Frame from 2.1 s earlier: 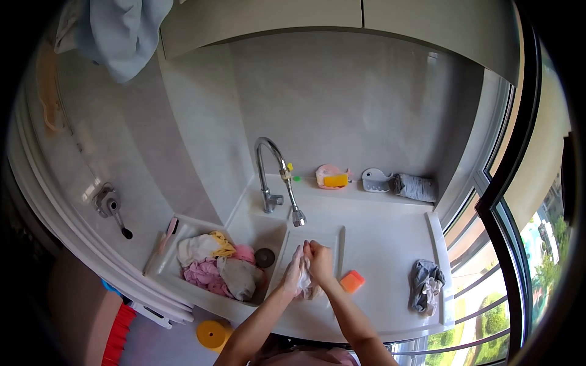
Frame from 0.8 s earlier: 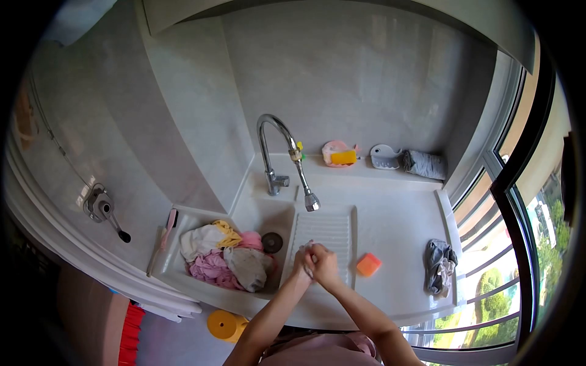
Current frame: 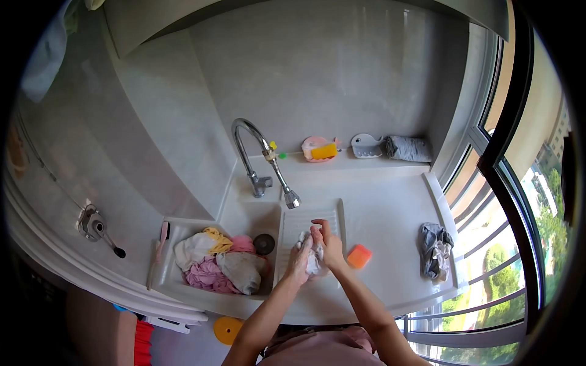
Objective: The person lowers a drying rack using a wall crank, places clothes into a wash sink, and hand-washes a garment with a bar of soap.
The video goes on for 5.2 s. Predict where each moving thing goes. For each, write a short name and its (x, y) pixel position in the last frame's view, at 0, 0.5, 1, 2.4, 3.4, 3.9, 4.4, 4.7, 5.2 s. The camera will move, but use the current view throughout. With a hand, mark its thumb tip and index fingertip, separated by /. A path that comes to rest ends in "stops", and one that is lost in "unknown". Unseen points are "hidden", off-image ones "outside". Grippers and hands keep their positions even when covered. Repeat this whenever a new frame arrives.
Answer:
small white garment: (313, 257) (298, 251) (306, 262) (308, 260) (307, 254) (316, 262) (309, 254) (309, 254) (308, 260)
left hand: (303, 231)/(312, 231) (288, 234)/(301, 236) (302, 235)/(311, 241) (303, 235)/(310, 236) (301, 238)/(308, 235) (309, 237)/(318, 237) (300, 238)/(310, 237) (294, 241)/(300, 245) (295, 235)/(309, 239)
right hand: (311, 230)/(314, 227) (291, 255)/(292, 243) (296, 247)/(303, 244) (299, 245)/(305, 240) (299, 250)/(306, 240) (314, 238)/(321, 239) (286, 254)/(294, 256) (286, 251)/(294, 252) (303, 237)/(314, 224)

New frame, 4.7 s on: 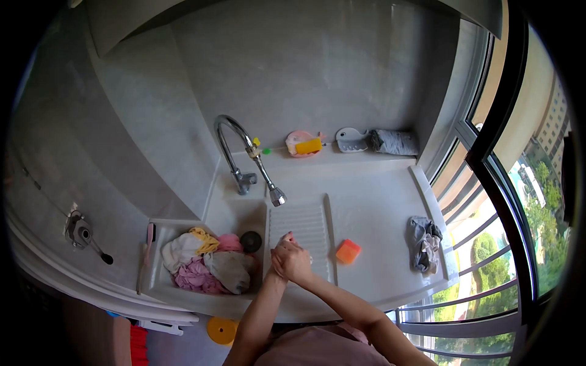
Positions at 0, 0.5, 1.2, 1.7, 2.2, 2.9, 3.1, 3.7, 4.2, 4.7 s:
small white garment: (298, 252) (297, 258) (283, 243) (298, 254) (304, 241) (300, 262) (304, 252) (304, 252) (302, 266) (304, 253)
left hand: (281, 238)/(287, 243) (282, 233)/(296, 236) (280, 238)/(288, 232) (293, 238)/(305, 237) (295, 235)/(299, 227) (290, 231)/(303, 236) (290, 235)/(301, 242) (289, 241)/(304, 244) (297, 241)/(310, 245) (290, 240)/(303, 244)
right hand: (274, 250)/(282, 251) (290, 235)/(300, 221) (273, 255)/(276, 244) (295, 235)/(302, 231) (318, 215)/(327, 212) (293, 229)/(306, 235) (279, 260)/(283, 257) (285, 259)/(294, 262) (301, 238)/(306, 246) (279, 257)/(288, 261)

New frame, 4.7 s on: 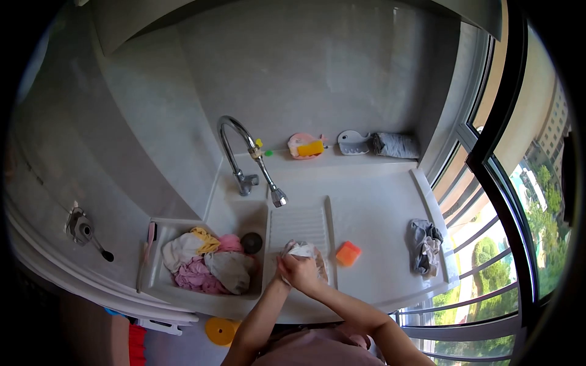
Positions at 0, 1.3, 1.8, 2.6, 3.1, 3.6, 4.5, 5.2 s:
small white garment: (304, 253) (303, 247) (305, 248) (309, 256) (303, 247) (286, 260) stops
left hand: (290, 241)/(304, 245) (292, 244)/(300, 245) (279, 248)/(291, 248) (309, 247)/(306, 225) (289, 232)/(295, 236) (291, 237)/(303, 240) (284, 245)/(295, 252) (289, 242)/(296, 247)
right hand: (279, 257)/(288, 261) (286, 252)/(293, 256) (283, 249)/(289, 252) (309, 230)/(309, 240) (320, 224)/(317, 231) (278, 254)/(285, 248) (278, 265)/(282, 262) (285, 266)/(284, 259)

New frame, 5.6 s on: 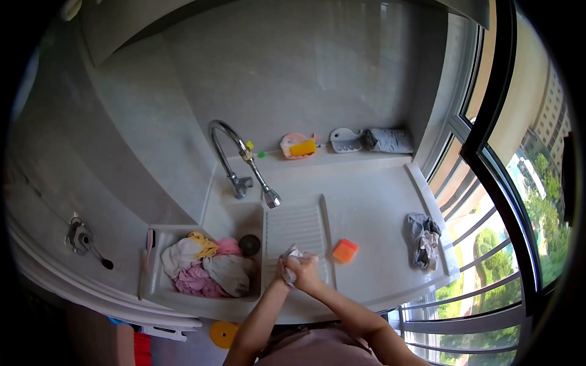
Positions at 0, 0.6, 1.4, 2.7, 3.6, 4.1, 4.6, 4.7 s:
small white garment: (292, 263) (290, 260) (293, 251) (295, 250) (287, 262) (288, 265) (294, 264) (300, 261)
left hand: (291, 245)/(305, 248) (289, 248)/(297, 251) (266, 238)/(279, 235) (275, 237)/(287, 236) (287, 249)/(299, 245) (288, 247)/(296, 253) (293, 244)/(304, 246) (284, 237)/(291, 237)
right hand: (287, 260)/(290, 256) (283, 268)/(289, 266) (312, 230)/(309, 231) (298, 245)/(298, 237) (291, 253)/(292, 248) (283, 263)/(290, 260) (292, 240)/(296, 238) (296, 239)/(296, 239)

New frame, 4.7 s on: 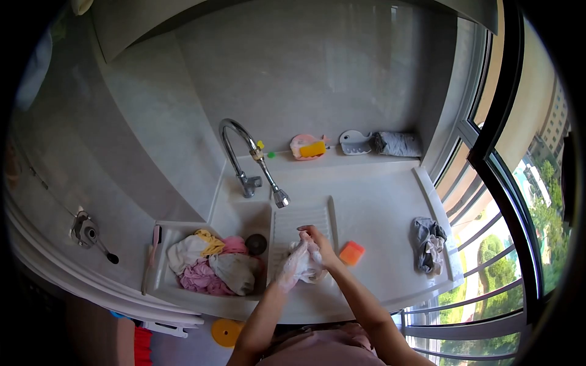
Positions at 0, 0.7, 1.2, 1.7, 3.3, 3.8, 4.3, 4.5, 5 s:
small white garment: (306, 261) (293, 259) (309, 249) (302, 250) (297, 267) (303, 256) (308, 259) (306, 256) (294, 267)
left hand: (291, 237)/(298, 237) (287, 244)/(295, 245) (297, 237)/(306, 233) (289, 239)/(295, 239) (291, 244)/(305, 247) (293, 250)/(304, 250) (298, 248)/(304, 251) (291, 250)/(302, 250) (293, 247)/(302, 245)
right hand: (303, 239)/(303, 239) (282, 261)/(288, 256) (320, 225)/(322, 232) (298, 237)/(300, 242) (294, 243)/(302, 251) (288, 256)/(297, 263) (316, 236)/(312, 245) (289, 257)/(301, 262) (294, 249)/(301, 258)

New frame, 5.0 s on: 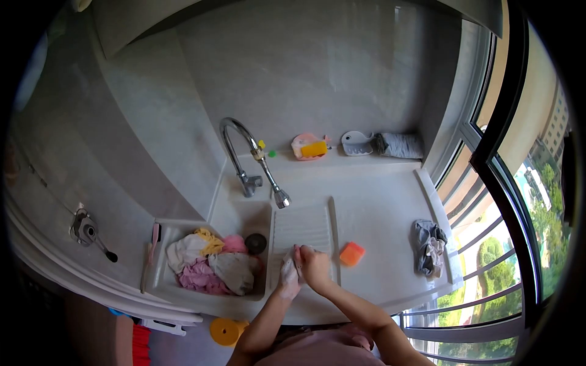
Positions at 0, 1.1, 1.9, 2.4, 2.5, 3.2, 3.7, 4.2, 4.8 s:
small white garment: (294, 268) (297, 261) (296, 266) (298, 261) (304, 264) (301, 255) (298, 267) (299, 262) (304, 257)
right hand: (294, 250)/(302, 259) (293, 252)/(301, 258) (296, 251)/(303, 258) (294, 252)/(303, 259) (301, 240)/(309, 251) (288, 261)/(300, 268) (300, 244)/(308, 254) (297, 251)/(305, 260) (295, 258)/(302, 263)

